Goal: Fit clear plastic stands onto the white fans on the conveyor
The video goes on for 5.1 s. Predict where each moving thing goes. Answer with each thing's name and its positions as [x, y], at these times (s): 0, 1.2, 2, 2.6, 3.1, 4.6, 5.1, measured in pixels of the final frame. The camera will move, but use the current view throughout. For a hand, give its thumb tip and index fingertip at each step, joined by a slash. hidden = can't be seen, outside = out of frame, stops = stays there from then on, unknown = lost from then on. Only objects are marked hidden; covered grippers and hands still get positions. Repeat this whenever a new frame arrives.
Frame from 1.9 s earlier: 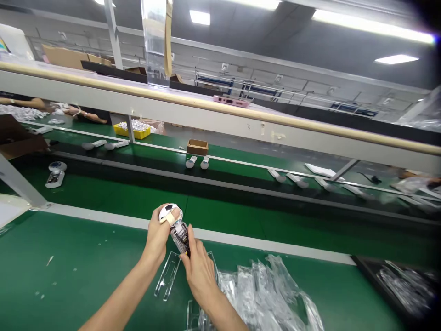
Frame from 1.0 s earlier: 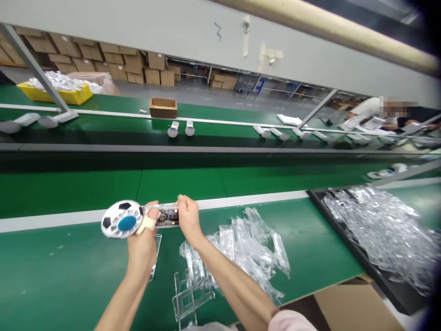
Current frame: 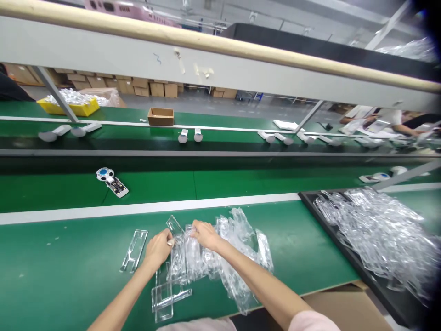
bunch of clear plastic bags: [210, 253] [206, 263] [201, 276] [220, 262] [236, 255] [200, 271] [199, 282]
left hand: [171, 240]/[172, 242] [137, 253]/[141, 254] [161, 283]/[166, 291] [196, 246]/[197, 224] [205, 231]/[209, 231] [179, 233]/[174, 234] [175, 243]/[173, 243]
right hand: [192, 234]/[192, 230] [191, 236]/[184, 236] [179, 246]/[182, 244] [223, 221]/[221, 212] [230, 218]/[229, 220] [206, 236]/[203, 226] [217, 238]/[213, 242]

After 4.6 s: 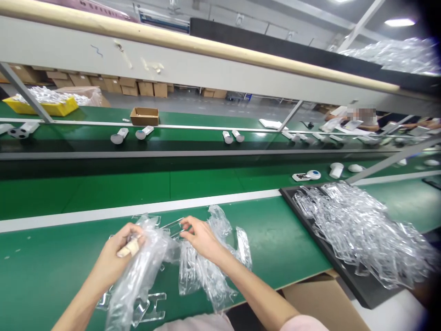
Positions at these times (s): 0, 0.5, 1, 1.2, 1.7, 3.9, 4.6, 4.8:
bunch of clear plastic bags: [138, 274] [132, 289] [159, 285] [157, 273] [156, 274] [147, 269] [154, 272] [153, 275]
left hand: [146, 235]/[143, 236] [140, 246]/[141, 245] [168, 263]/[171, 243] [164, 248]/[165, 250] [165, 246]/[166, 247] [151, 254]/[151, 255] [154, 254]/[155, 250] [154, 255]/[153, 254]
right hand: [181, 236]/[179, 226] [190, 237]/[184, 242] [174, 255]/[170, 259] [201, 212]/[208, 199] [198, 216]/[194, 217] [209, 220]/[205, 222] [209, 240]/[206, 231] [214, 224]/[207, 228]

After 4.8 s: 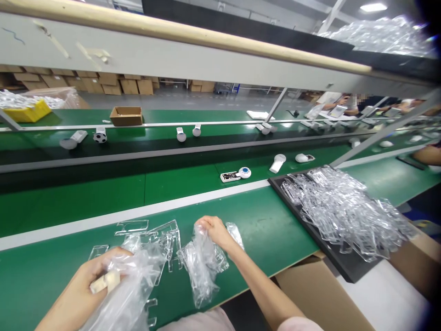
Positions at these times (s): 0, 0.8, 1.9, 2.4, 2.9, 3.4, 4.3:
bunch of clear plastic bags: [131, 287] [137, 304] [133, 295] [134, 294] [141, 289] [160, 295] [156, 311]
left hand: [131, 266]/[133, 264] [148, 278]/[153, 277] [133, 282]/[136, 273] [131, 276]/[130, 267] [135, 281]/[132, 268] unknown
right hand: [202, 222]/[195, 227] [197, 222]/[190, 217] [202, 238]/[201, 236] [227, 231]/[214, 232] [239, 218]/[227, 216] [187, 272]/[180, 273] [200, 242]/[196, 246]

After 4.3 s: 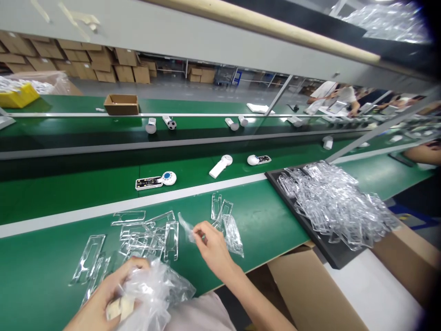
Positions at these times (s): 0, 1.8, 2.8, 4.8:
bunch of clear plastic bags: [153, 296] [108, 307] outside hidden
left hand: [142, 290]/[153, 269] [127, 275]/[129, 273] [97, 301]/[111, 295] unknown
right hand: [197, 232]/[193, 236] [174, 267]/[183, 268] [174, 222]/[173, 225] [46, 244]/[57, 231]

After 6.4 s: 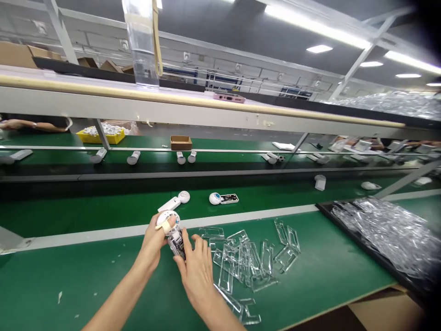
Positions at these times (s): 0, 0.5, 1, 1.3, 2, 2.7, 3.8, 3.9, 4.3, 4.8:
white fan with blue centre: [173, 234] [168, 240] [139, 237] [101, 203] [60, 194] stops
white fan with blue centre: [174, 202] [174, 202] [174, 202] [174, 202] [149, 200] [150, 224] [116, 196] [109, 190] [84, 202] [84, 202]
white fan with blue centre: [224, 199] [224, 199] [224, 199] [224, 199] [224, 199] [224, 199] [224, 199] [224, 199] [148, 195] [125, 222]
clear plastic stand: [178, 243] [196, 243] [151, 242] [105, 208] [59, 201] stops
clear plastic stand: [212, 234] [212, 234] [212, 234] [208, 231] [178, 216] [160, 239] [120, 204] [116, 204] [90, 206] [90, 206]
clear plastic stand: hidden hidden hidden hidden [218, 242] [218, 242] [215, 241] [214, 241] [174, 233] [166, 250]
left hand: [175, 215]/[171, 213] [189, 229]/[187, 228] [145, 224]/[145, 223] [110, 194]/[95, 194] [145, 190]/[151, 184] [159, 221]/[166, 219] [128, 197]/[116, 197] [130, 196]/[118, 197] [146, 197]/[137, 194] [127, 210]/[125, 208]
right hand: [179, 254]/[182, 229] [193, 250]/[189, 227] [172, 227]/[165, 240] [215, 238]/[207, 225] [180, 223]/[179, 207] [160, 253]/[163, 224] [218, 248]/[211, 237] [219, 248]/[211, 238] [180, 243]/[173, 241] [169, 253]/[174, 238]

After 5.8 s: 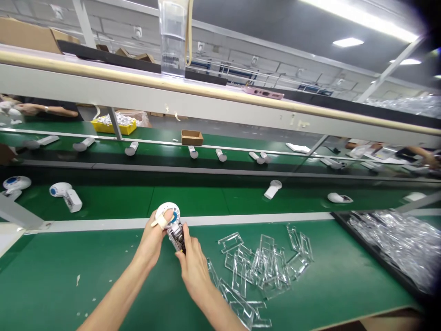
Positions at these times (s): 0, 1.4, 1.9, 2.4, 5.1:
white fan with blue centre: [173, 227] [181, 191] [181, 191] [181, 191] hidden
white fan with blue centre: [273, 189] [273, 189] [264, 186] hidden [233, 195]
white fan with exposed circuit board: [340, 198] [340, 198] [340, 198] [340, 198] [351, 193]
clear plastic stand: [178, 238] [181, 199] [181, 199] [181, 199] hidden
clear plastic stand: hidden [220, 247] [236, 233] [254, 217] [234, 202]
left hand: [172, 211]/[173, 210] [221, 181]/[214, 175] [265, 191]/[260, 181] unknown
right hand: [182, 254]/[184, 224] [227, 242]/[226, 241] unknown

